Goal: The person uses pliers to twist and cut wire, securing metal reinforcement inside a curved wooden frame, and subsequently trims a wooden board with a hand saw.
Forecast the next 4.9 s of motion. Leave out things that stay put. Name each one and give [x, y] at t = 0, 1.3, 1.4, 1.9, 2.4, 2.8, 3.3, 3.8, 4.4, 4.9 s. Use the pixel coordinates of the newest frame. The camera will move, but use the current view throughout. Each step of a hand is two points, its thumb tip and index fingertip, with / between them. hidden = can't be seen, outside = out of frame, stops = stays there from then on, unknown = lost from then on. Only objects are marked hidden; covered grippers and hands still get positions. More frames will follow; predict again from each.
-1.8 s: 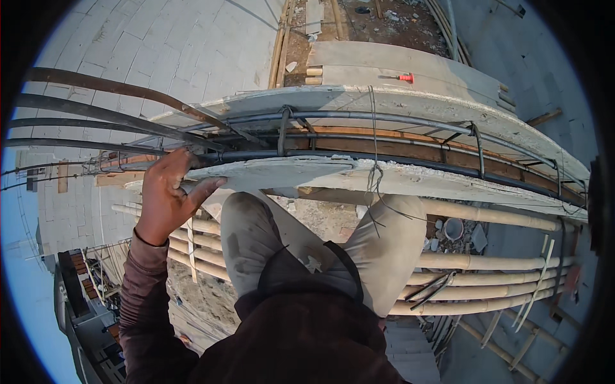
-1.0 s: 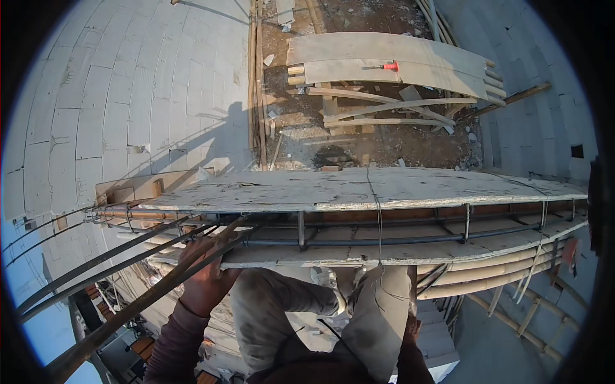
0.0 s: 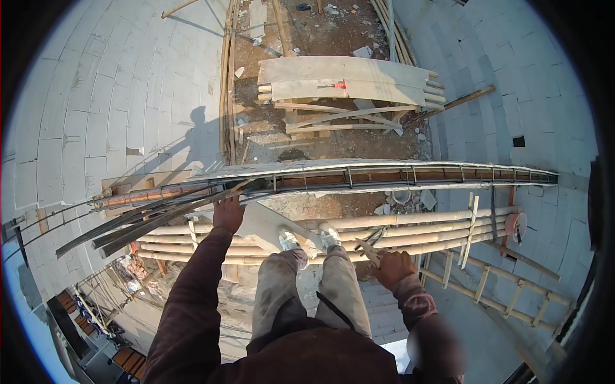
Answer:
hand saw with wooden handle: [368, 251] [265, 230] [264, 225] [269, 215] [269, 214] [269, 214] [267, 220] [268, 212] stops
left hand: [244, 206]/[235, 190] [289, 284]/[291, 284] [288, 271]/[293, 270] [310, 191]/[310, 189] [323, 165]/[305, 170] [322, 167]/[305, 173] [320, 169]/[304, 175] stops
right hand: [370, 268]/[384, 262] [286, 235]/[280, 222] [284, 229]/[277, 217] [288, 214]/[279, 207] [284, 214]/[275, 207] [284, 218]/[276, 210] [278, 221]/[272, 213] [274, 209]/[268, 201] stops

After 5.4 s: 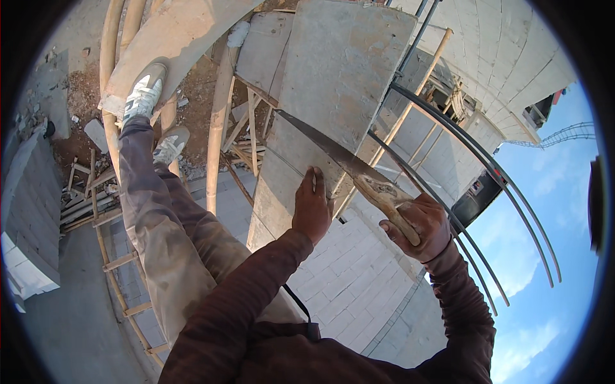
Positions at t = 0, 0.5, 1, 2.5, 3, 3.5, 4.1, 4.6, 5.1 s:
hand saw with wooden handle: [346, 160] [311, 135] [310, 129] [304, 124] [302, 244] [265, 281] [161, 244] [148, 246] [157, 241]
left hand: [332, 200]/[316, 168] [282, 124]/[273, 125] [284, 124]/[278, 125] [278, 130]/[279, 128] [192, 100]/[182, 97] [330, 90]/[343, 62] [325, 92]/[345, 79] [322, 71]/[350, 53] [341, 45]/[378, 38]
right hand: [384, 226]/[396, 220] [355, 213]/[370, 208] [340, 191]/[351, 183] [326, 210]/[342, 200] [310, 291]/[307, 285] [264, 286]/[259, 289] [158, 255]/[159, 251] [144, 261]/[133, 259] [137, 232]/[136, 237]

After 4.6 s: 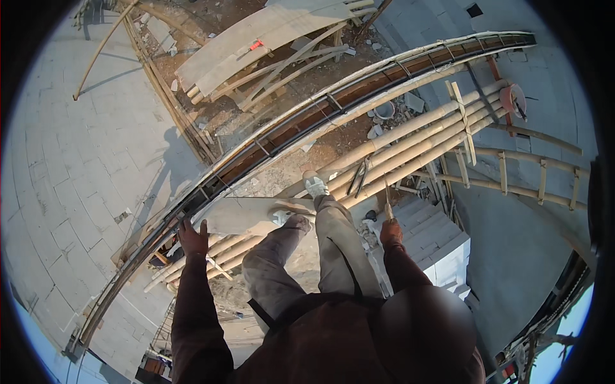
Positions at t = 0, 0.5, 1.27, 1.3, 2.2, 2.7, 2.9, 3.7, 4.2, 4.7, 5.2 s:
hand saw with wooden handle: [388, 200] [409, 166] [397, 160] [392, 160] hidden hidden hidden hidden [289, 216] hidden hidden
long pale grey formwork board: [279, 156] [279, 156] [279, 156] [279, 156] [272, 148] [282, 138] [280, 141] [272, 150] [279, 139] stops
left hand: [204, 222]/[187, 220] [191, 227]/[174, 227] [204, 214]/[186, 218] [204, 214]/[186, 217] [180, 239]/[167, 250] [186, 233]/[178, 232] [193, 241]/[187, 240] [222, 266]/[215, 261] [193, 249]/[189, 244] [189, 239]/[184, 234] [197, 233]/[188, 232]
right hand: [385, 219]/[388, 223] [387, 196]/[395, 194] [391, 173]/[397, 176] [391, 169]/[397, 171] [219, 197]/[209, 182] [217, 200]/[213, 188] [216, 200]/[211, 187] [217, 200]/[211, 187] [216, 200]/[209, 187] [219, 193]/[207, 185] [220, 195]/[213, 186]

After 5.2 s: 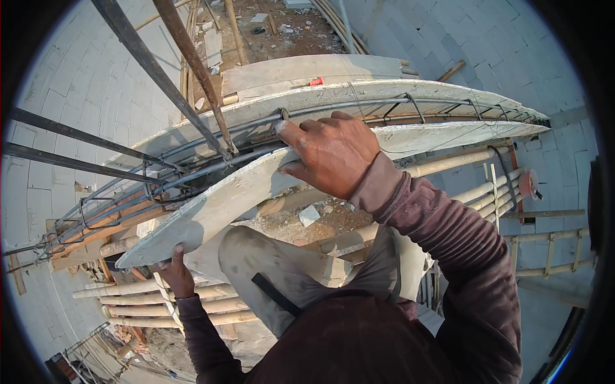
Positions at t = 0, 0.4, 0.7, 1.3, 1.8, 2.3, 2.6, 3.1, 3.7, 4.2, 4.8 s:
hand saw with wooden handle: hidden hidden hidden hidden hidden hidden hidden hidden [442, 234] [436, 240] [475, 218]
long pale grey formwork board: [389, 141] [384, 138] [379, 134] [378, 132] [382, 133] [371, 132] [375, 141] [376, 142] [339, 146] stops
left hand: [177, 246]/[161, 240] [193, 270]/[183, 272] [210, 285]/[202, 288] [248, 306]/[242, 305] [260, 323]/[263, 318] [163, 248]/[160, 243] [142, 272]/[137, 267] [244, 176]/[209, 152] [210, 180]/[173, 168] [196, 184]/[162, 177] [244, 171]/[191, 161]
right hand: [290, 166]/[294, 137] [287, 164]/[293, 141] [284, 164]/[279, 130] [280, 163]/[272, 127] [283, 161]/[280, 129] [280, 163]/[280, 132] [280, 155]/[277, 134] [279, 177]/[270, 137] [407, 245]/[412, 247] [407, 267]/[416, 264] [419, 248]/[418, 257]

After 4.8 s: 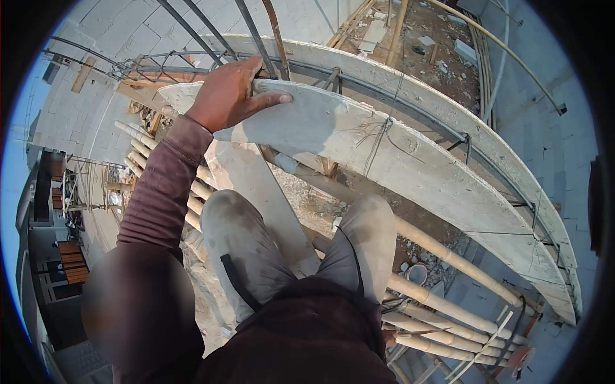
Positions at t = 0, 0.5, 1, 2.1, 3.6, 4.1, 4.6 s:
hand saw with wooden handle: [453, 339] [505, 347] [544, 242] [471, 139] [335, 311] outside [339, 132]
left hand: [285, 101]/[257, 71] [290, 100]/[266, 63] [286, 99]/[258, 67] [286, 105]/[264, 68] [293, 94]/[281, 71] [288, 94]/[282, 75] [287, 93]/[275, 69]
right hand: [392, 321]/[385, 328] [482, 340]/[475, 328] [464, 313]/[456, 282] [364, 246]/[375, 219] [234, 314]/[279, 305] [195, 382]/[224, 361] [261, 213]/[270, 210]

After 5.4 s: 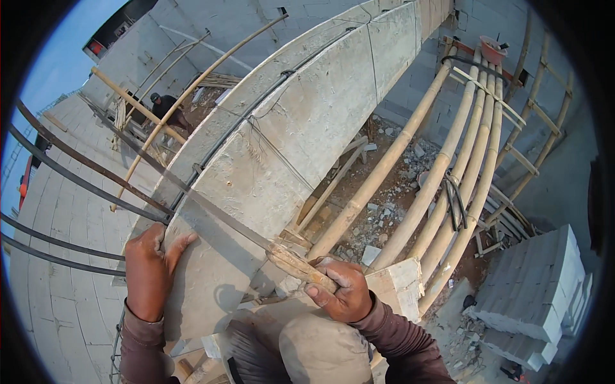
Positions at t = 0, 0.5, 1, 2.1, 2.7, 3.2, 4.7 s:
hand saw with wooden handle: [231, 223] [251, 224] [273, 235] [270, 234] [265, 205] [234, 208] [254, 234]
left hand: [190, 236]/[164, 247] [196, 236]/[171, 244] [197, 238]/[176, 241] [196, 237]/[174, 241] [195, 235]/[171, 244] [193, 233]/[169, 245] [195, 235]/[167, 247]
right hand: [305, 289]/[314, 278] [314, 288]/[318, 277] [345, 307]/[344, 303] [342, 302]/[341, 298] [333, 297]/[330, 293] [305, 279]/[308, 270] [322, 297]/[326, 291]

